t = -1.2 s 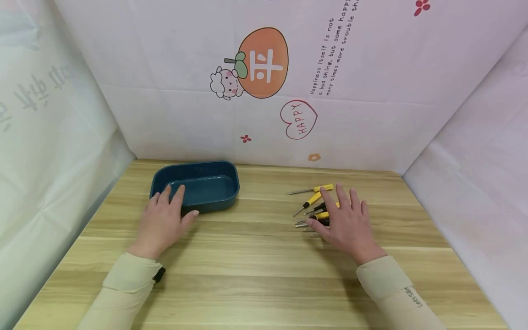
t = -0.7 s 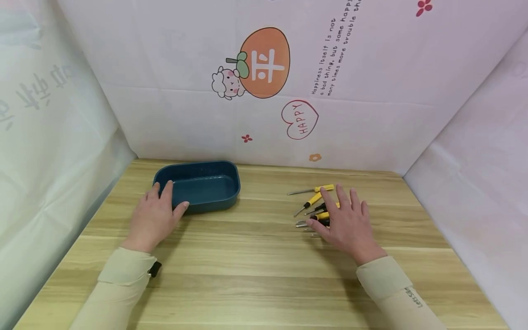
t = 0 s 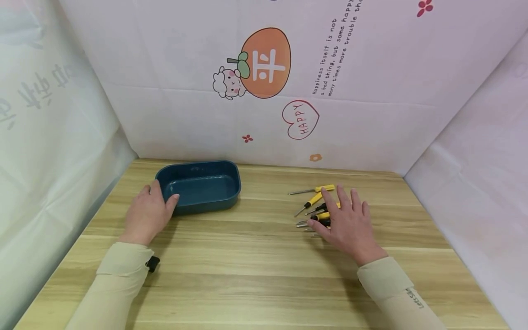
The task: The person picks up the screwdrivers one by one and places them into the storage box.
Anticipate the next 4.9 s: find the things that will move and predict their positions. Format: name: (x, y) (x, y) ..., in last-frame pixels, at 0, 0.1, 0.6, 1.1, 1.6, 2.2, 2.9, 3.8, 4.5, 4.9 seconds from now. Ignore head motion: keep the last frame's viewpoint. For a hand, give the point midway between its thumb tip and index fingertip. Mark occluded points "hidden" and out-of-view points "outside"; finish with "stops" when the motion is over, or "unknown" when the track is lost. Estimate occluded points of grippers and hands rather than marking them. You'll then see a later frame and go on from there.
dark teal storage box: (198, 187) (198, 187) (198, 188) (198, 188) (201, 189) (208, 193) (217, 202) (231, 213) (236, 218) (238, 220)
left hand: (171, 189) (169, 190) (165, 191) (161, 190) (165, 191) (172, 195) (182, 202) (194, 210) (197, 216) (199, 217)

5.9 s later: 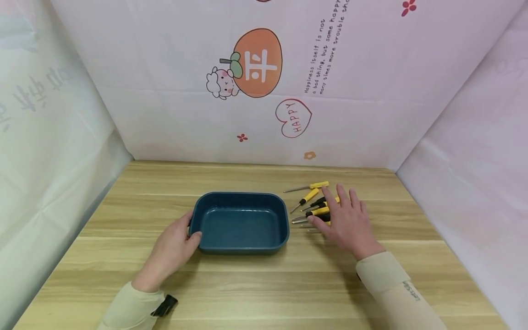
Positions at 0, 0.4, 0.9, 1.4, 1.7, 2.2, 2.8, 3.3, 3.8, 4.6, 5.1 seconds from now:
right hand: (322, 202) (326, 200) (328, 201) (331, 206) (333, 208) (335, 213) (340, 225) (341, 230) (342, 232) stops

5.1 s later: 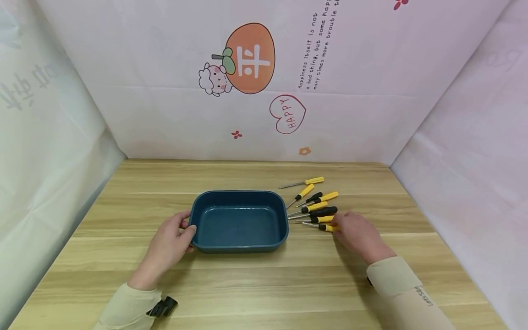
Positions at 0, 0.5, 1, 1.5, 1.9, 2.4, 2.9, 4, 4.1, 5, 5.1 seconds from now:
small yellow and black screwdriver: (324, 227) (324, 229) (324, 226) (323, 216) (320, 209) (315, 204) (305, 198) (280, 198) (275, 198) (260, 201) (258, 200)
right hand: (339, 229) (339, 231) (337, 231) (337, 219) (334, 213) (328, 207) (316, 203) (293, 202) (289, 202) (276, 204) (274, 204)

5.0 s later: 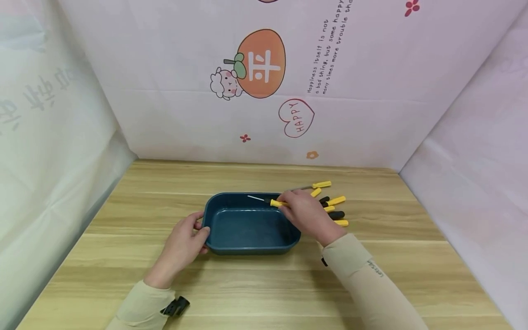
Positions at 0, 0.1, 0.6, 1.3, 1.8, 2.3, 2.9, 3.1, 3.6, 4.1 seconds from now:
small yellow and black screwdriver: (271, 203) (269, 202) (263, 204) (253, 207) (249, 209) (246, 211) stops
right hand: (284, 206) (282, 206) (276, 207) (266, 210) (262, 213) stops

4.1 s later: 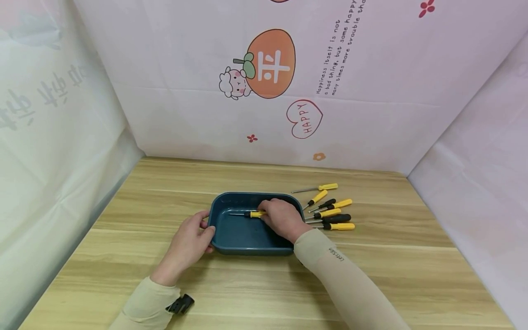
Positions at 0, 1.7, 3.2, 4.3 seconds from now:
right hand: (265, 215) (268, 214) (271, 211) (295, 205)

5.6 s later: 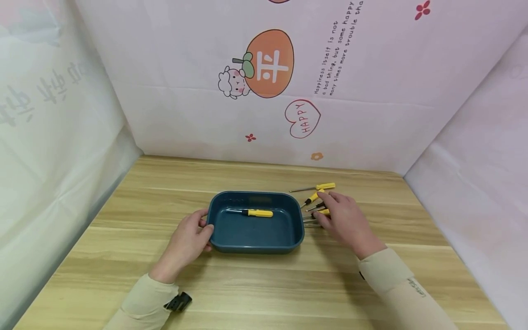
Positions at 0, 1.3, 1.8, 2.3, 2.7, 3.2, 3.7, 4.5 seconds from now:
right hand: (322, 204) (338, 211) (340, 215) (339, 220) stops

